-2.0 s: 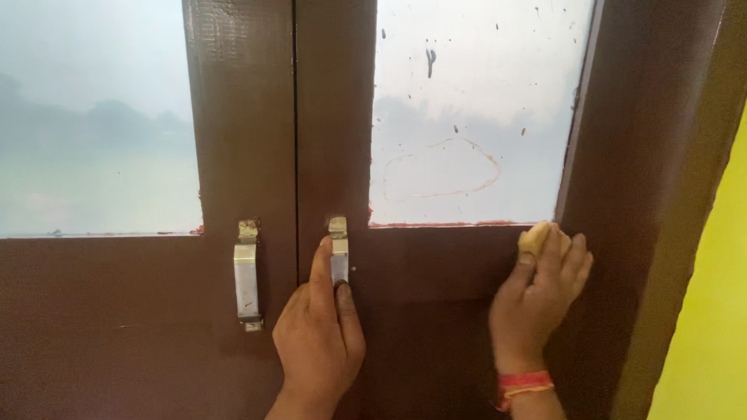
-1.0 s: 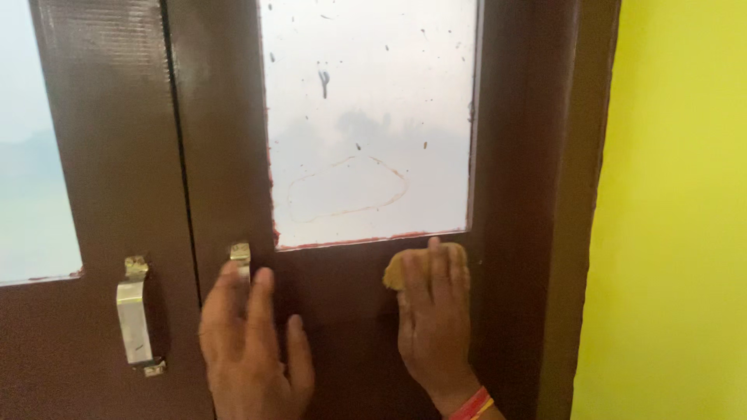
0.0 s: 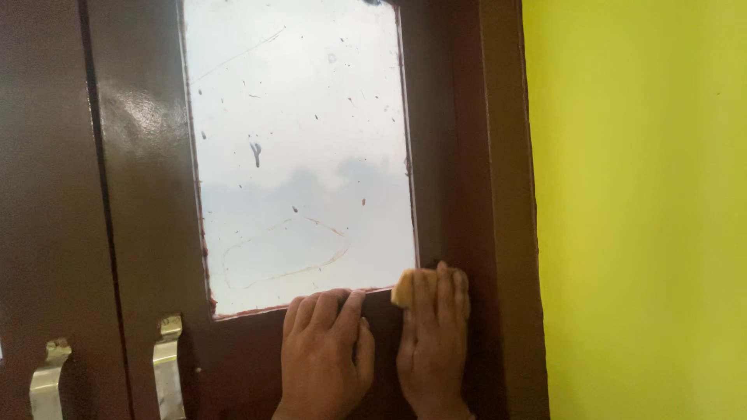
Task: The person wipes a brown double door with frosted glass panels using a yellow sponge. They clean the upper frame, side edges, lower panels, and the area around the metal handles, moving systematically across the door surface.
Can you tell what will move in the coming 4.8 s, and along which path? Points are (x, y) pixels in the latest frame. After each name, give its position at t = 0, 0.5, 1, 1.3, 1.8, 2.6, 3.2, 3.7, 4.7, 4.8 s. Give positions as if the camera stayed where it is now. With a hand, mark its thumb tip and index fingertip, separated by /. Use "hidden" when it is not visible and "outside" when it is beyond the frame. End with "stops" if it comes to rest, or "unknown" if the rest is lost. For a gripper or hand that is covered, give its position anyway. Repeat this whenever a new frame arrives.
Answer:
yellow sponge: (420, 288) (420, 366) (439, 345) (443, 343) (440, 370) (448, 347) (456, 391) outside outside outside
left hand: (361, 319)/(357, 292) (372, 318)/(366, 291) (371, 312)/(368, 289) (375, 315)/(372, 288) (397, 323)/(391, 286) (391, 313)/(388, 286) (395, 314)/(394, 285) (404, 337)/(394, 293) outside outside
right hand: (414, 310)/(423, 273) (426, 366)/(421, 334) (439, 364)/(434, 334) (421, 369)/(442, 328) (403, 388)/(428, 353) (419, 379)/(444, 341) outside/(436, 386) outside/(441, 398) outside outside

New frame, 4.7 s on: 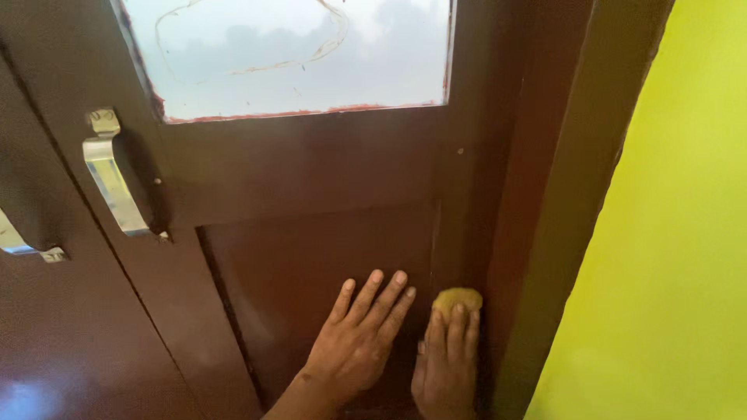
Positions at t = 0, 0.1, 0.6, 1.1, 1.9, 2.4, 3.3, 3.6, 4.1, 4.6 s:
yellow sponge: (456, 309) (461, 276) (454, 332) (444, 375) (423, 419) outside outside outside outside outside
left hand: (390, 330)/(409, 289) (385, 332)/(404, 292) (375, 386)/(390, 341) (365, 415)/(379, 366) outside/(365, 417) outside outside outside outside outside
right hand: (420, 337)/(438, 306) (425, 316)/(445, 284) (411, 364)/(443, 331) (395, 411)/(434, 379) (401, 410)/(429, 402) outside outside outside outside outside

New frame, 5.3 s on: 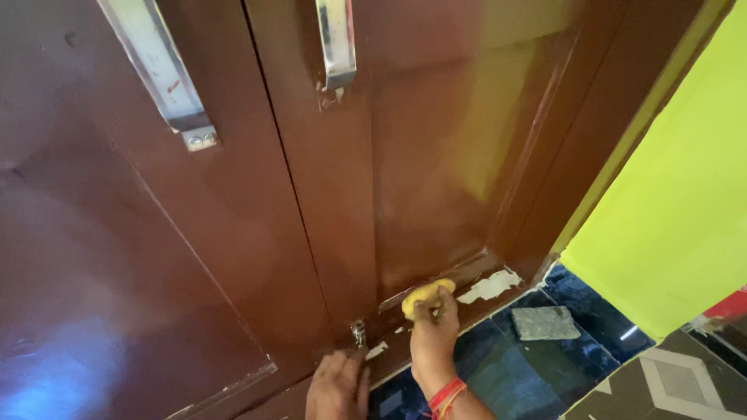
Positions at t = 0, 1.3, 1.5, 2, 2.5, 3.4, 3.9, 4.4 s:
yellow sponge: (427, 297) (393, 318) (390, 314) (390, 314) (396, 325) (383, 321) (359, 322) (367, 329)
left hand: (364, 372)/(362, 347) (371, 340)/(373, 349) (371, 343)/(374, 348) (366, 357)/(370, 348) (369, 350)/(372, 352) (352, 363)/(352, 350) (343, 366)/(343, 351) (342, 369)/(341, 352)
right hand: (418, 307)/(436, 291) (385, 324)/(397, 311) (384, 321)/(393, 311) (389, 320)/(396, 314) (396, 324)/(402, 323) (385, 322)/(393, 315) (362, 338)/(362, 334) (372, 337)/(369, 335)

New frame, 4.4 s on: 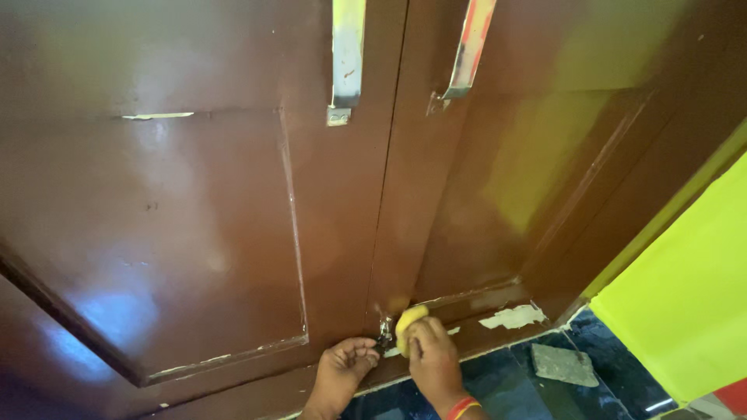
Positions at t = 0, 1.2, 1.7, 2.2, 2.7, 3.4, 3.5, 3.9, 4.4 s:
yellow sponge: (411, 324) (429, 305) (463, 296) (465, 299) (510, 291) (510, 294) (494, 290) (505, 274) (498, 292)
left hand: (373, 360)/(375, 345) (429, 340)/(432, 319) (443, 327)/(445, 312) (446, 330)/(451, 313) (447, 331)/(453, 314) (445, 328)/(448, 320) stops
right hand: (414, 334)/(413, 331) (435, 325)/(431, 303) (474, 313)/(468, 290) (473, 321)/(468, 294) (511, 311)/(511, 284) (511, 304)/(513, 282) (506, 297)/(506, 274) (513, 282)/(513, 262) (506, 306)/(497, 294)

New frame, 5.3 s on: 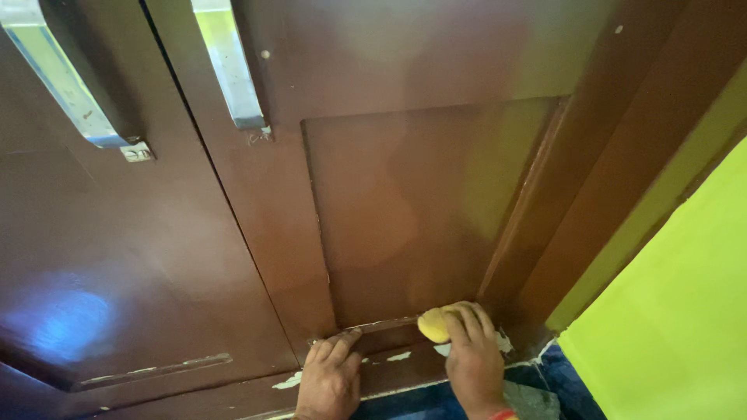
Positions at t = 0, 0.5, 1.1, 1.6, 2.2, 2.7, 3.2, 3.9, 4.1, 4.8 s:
yellow sponge: (441, 323) (438, 325) (416, 322) (398, 333) (396, 324) (414, 319) (400, 322) (382, 321) (373, 322) (429, 313)
left hand: (353, 369)/(359, 357) (351, 368)/(354, 363) (328, 364)/(336, 347) (320, 359)/(319, 355) stops
right hand: (456, 339)/(446, 314) (441, 337)/(434, 318) (419, 336)/(412, 315) (400, 342)/(395, 327) (396, 333)/(392, 321) (419, 328)/(415, 311) (407, 327)/(412, 314) (386, 334)/(393, 304) (368, 331)/(371, 315) (432, 319)/(437, 307)

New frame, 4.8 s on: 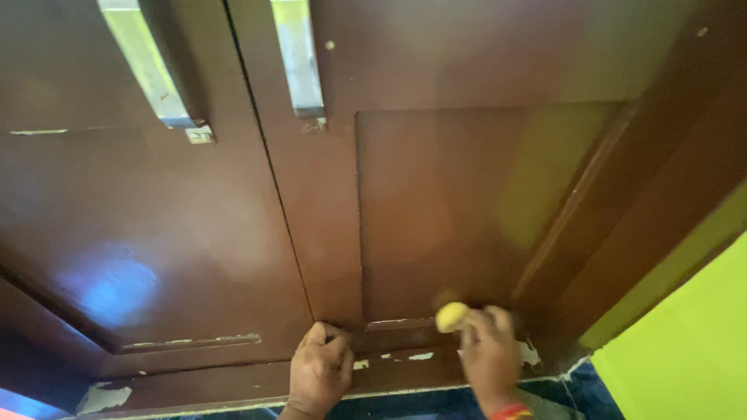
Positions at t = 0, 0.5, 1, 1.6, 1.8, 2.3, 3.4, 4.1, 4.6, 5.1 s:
yellow sponge: (458, 317) (424, 322) (428, 322) (456, 314) (432, 322) (433, 323) (498, 320) (543, 301) (529, 294) (529, 287)
left hand: (345, 348)/(346, 346) (344, 349)/(349, 341) (343, 350)/(346, 343) (342, 348)/(346, 340) (345, 346)/(350, 338) (395, 359)/(404, 329) (397, 358)/(408, 337) (432, 347)/(438, 331) (437, 352)/(437, 339) (440, 349)/(442, 337)
right hand: (460, 324)/(466, 312) (433, 326)/(435, 317) (437, 323)/(440, 313) (461, 323)/(465, 308) (436, 329)/(440, 318) (441, 328)/(441, 315) (509, 327)/(518, 312) (546, 313)/(564, 306) (515, 307)/(536, 306) (520, 290)/(536, 296)

